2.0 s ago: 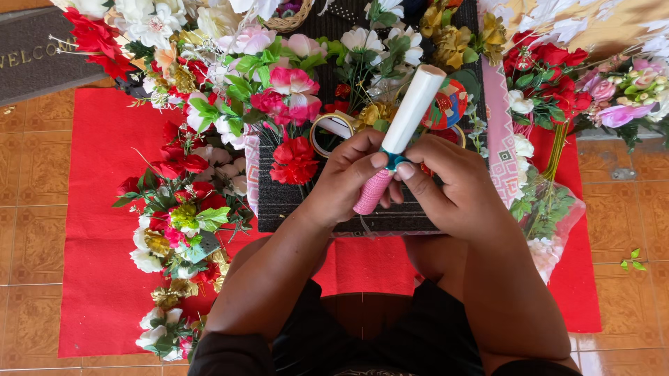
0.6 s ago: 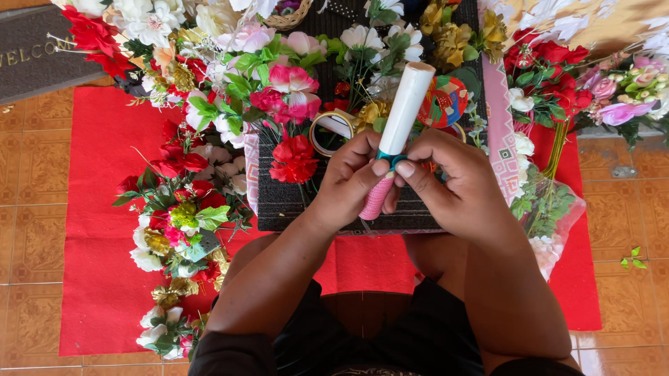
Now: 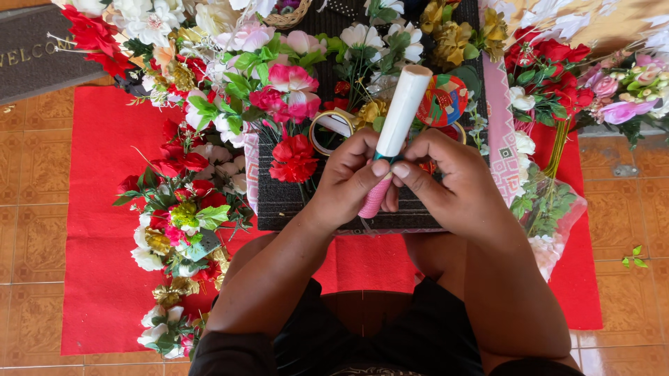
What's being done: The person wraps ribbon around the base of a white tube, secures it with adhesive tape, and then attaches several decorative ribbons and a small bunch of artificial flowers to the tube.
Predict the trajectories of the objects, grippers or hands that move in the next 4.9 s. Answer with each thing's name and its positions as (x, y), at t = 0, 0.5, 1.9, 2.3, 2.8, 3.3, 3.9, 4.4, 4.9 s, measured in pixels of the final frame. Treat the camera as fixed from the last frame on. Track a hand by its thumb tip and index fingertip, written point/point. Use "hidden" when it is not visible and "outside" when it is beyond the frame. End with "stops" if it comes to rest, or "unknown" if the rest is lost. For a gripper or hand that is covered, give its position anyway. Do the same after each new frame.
white tube with pink base and teal ribbon: (392, 142) (387, 131) (370, 115) (366, 114) (340, 103) (295, 91) (297, 89) (306, 114) (372, 167)
yellow adhesive tape roll: (332, 133) (332, 133) (332, 133) (332, 133) (330, 134) (327, 134) (342, 123) (344, 157) (416, 154)
left hand: (385, 165)/(395, 156) (375, 149)/(392, 140) (366, 130)/(381, 130) (358, 129)/(378, 123) (337, 116)/(343, 118) (292, 102)/(309, 102) (294, 104)/(317, 96) (288, 143)/(339, 115) (357, 213)/(378, 179)
right hand: (399, 166)/(405, 169) (391, 155)/(396, 148) (439, 120)/(431, 114) (433, 124)/(434, 119) (417, 130)/(414, 127) (360, 154)/(346, 141) (369, 145)/(370, 133) (403, 182)/(390, 151) (443, 136)/(460, 99)

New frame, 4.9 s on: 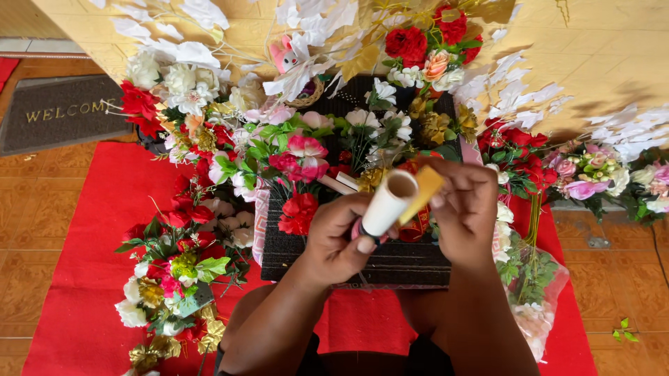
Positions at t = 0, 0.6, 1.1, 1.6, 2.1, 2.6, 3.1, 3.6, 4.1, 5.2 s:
white tube with pink base and teal ribbon: (383, 212) (402, 226) (396, 231) (400, 238) (369, 184) (369, 175) (387, 174) (385, 175) (384, 183) (384, 185)
yellow adhesive tape roll: (420, 194) (433, 190) (424, 191) (427, 198) (428, 207) (432, 201) (416, 204) (405, 183) (393, 191) (388, 194)
left hand: (372, 246)/(386, 223) (388, 255)/(402, 236) (384, 260)/(397, 238) (386, 262)/(398, 237) (367, 200)/(385, 194) (362, 186)/(370, 162) (378, 206)/(392, 200) (397, 211)/(393, 198) (388, 219)/(389, 204) (390, 222)/(388, 210)
right hand: (434, 194)/(445, 168) (439, 186)/(435, 173) (438, 185)/(434, 172) (434, 192)/(429, 186) (451, 189)/(448, 176) (447, 185)/(441, 173) (427, 191)/(428, 187) (405, 206)/(410, 184) (405, 212)/(408, 206) (403, 216)/(409, 212)

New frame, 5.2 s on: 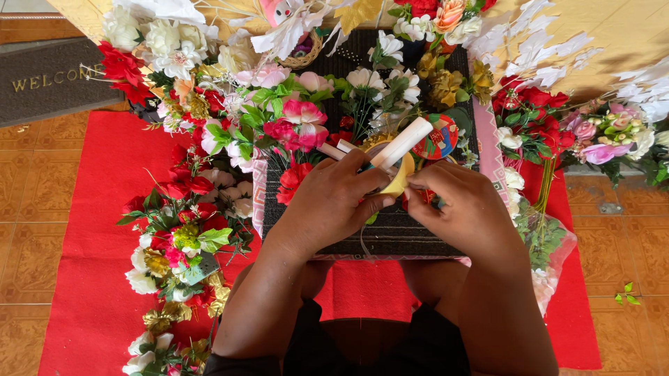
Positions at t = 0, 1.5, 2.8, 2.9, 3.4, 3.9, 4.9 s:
white tube with pink base and teal ribbon: (387, 157) (373, 150) (381, 159) (386, 161) (388, 162) (389, 162) (385, 168)
yellow adhesive tape roll: (391, 169) (379, 159) (386, 167) (388, 169) (391, 173) (393, 171) (385, 228)
left hand: (393, 197)/(391, 184) (381, 188)/(379, 174) (385, 199)/(386, 184) (390, 200)/(391, 188) (392, 202)/(390, 192) (396, 200)/(396, 187) (381, 196)/(385, 198)
right hand: (408, 190)/(414, 186) (404, 179)/(396, 176) (406, 186)/(407, 185) (406, 186)/(412, 187) (410, 195)/(412, 181) (411, 184)/(416, 182) (396, 202)/(396, 181)

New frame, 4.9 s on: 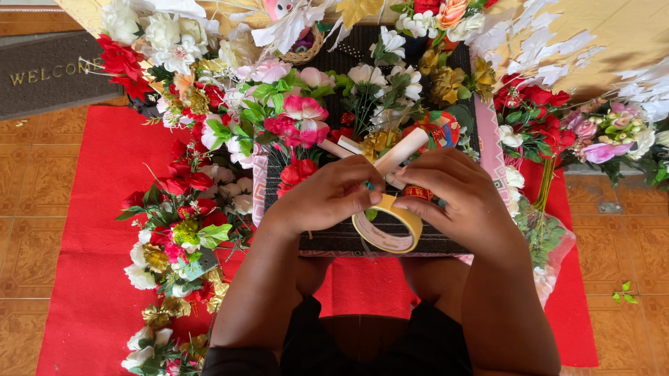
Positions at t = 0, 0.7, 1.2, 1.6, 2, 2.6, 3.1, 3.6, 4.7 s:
white tube with pink base and teal ribbon: (387, 163) (379, 153) (384, 158) (384, 155) (387, 159) (384, 153) (383, 152) (378, 153) (371, 152)
yellow adhesive tape roll: (387, 223) (392, 172) (392, 183) (388, 187) (384, 201) (383, 196) (382, 196) (378, 193) (386, 183)
left hand: (382, 192)/(387, 194) (391, 191)/(379, 184) (390, 199)/(379, 191) (389, 198)/(380, 188) (390, 190)/(389, 188) (386, 180)/(388, 181) (382, 180)/(386, 182) (376, 182)/(381, 184) (372, 169)/(378, 176)
right hand: (398, 198)/(398, 176) (404, 189)/(404, 170) (401, 184)/(399, 180) (401, 182)/(400, 178) (397, 184)/(402, 182) (396, 180)/(398, 179) (396, 185)/(398, 186) (397, 193)/(397, 194) (409, 172)/(431, 115)

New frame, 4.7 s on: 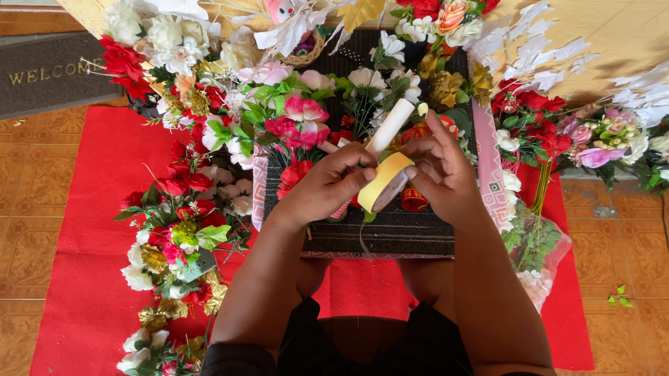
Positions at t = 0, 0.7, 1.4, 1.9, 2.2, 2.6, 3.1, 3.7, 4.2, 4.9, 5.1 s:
white tube with pink base and teal ribbon: (372, 151) (358, 137) (377, 142) (381, 145) (387, 145) (385, 145) (381, 150) (383, 150) (372, 141) stops
yellow adhesive tape roll: (387, 182) (383, 195) (388, 197) stops
small piece of yellow tape: (422, 109) (428, 105) (434, 101) (415, 107) (420, 105) (421, 108) (415, 114) (415, 117) (424, 118) (392, 167) (391, 169)
left hand: (374, 168)/(379, 175) (347, 153)/(376, 147) (374, 162)/(396, 143) (380, 171)/(401, 149) (383, 169)/(394, 130) (378, 170)/(383, 134) (380, 164)/(386, 147) (377, 161)/(386, 148) (368, 159)/(379, 138) stops
right hand: (409, 172)/(431, 116) (389, 181)/(387, 148) (396, 164)/(441, 109) (388, 165)/(425, 112) (396, 161)/(431, 112) (398, 162)/(435, 114) (390, 167)/(425, 119) (388, 169)/(427, 123) (397, 167)/(432, 123) (398, 173)/(398, 165) (396, 174)/(399, 167)

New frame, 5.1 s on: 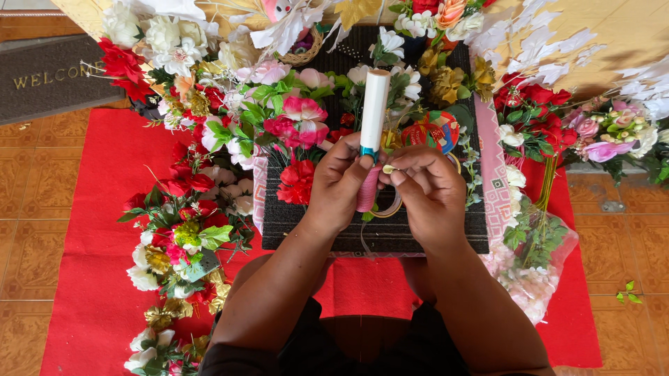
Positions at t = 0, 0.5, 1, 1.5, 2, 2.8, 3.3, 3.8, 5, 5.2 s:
white tube with pink base and teal ribbon: (370, 143) (370, 144) (376, 147) (380, 148) (386, 151) (390, 152) (393, 157) (393, 155) (396, 156) (405, 161)
left hand: (368, 158)/(376, 138) (369, 159)/(375, 138) (375, 161)/(378, 137) (377, 163)/(380, 139) (387, 170)/(388, 141) (391, 172)/(389, 141) (392, 180)/(390, 150) (394, 183)/(392, 152) (386, 174)/(385, 162) (394, 181)/(392, 166)
right hand: (394, 174)/(396, 167) (395, 171)/(396, 164) (398, 170)/(404, 165) (398, 166)/(402, 161) (401, 167)/(399, 159) (403, 169)/(409, 142) (408, 169)/(419, 162) (410, 166)/(421, 160) (411, 164)/(392, 164) (407, 170)/(398, 168)

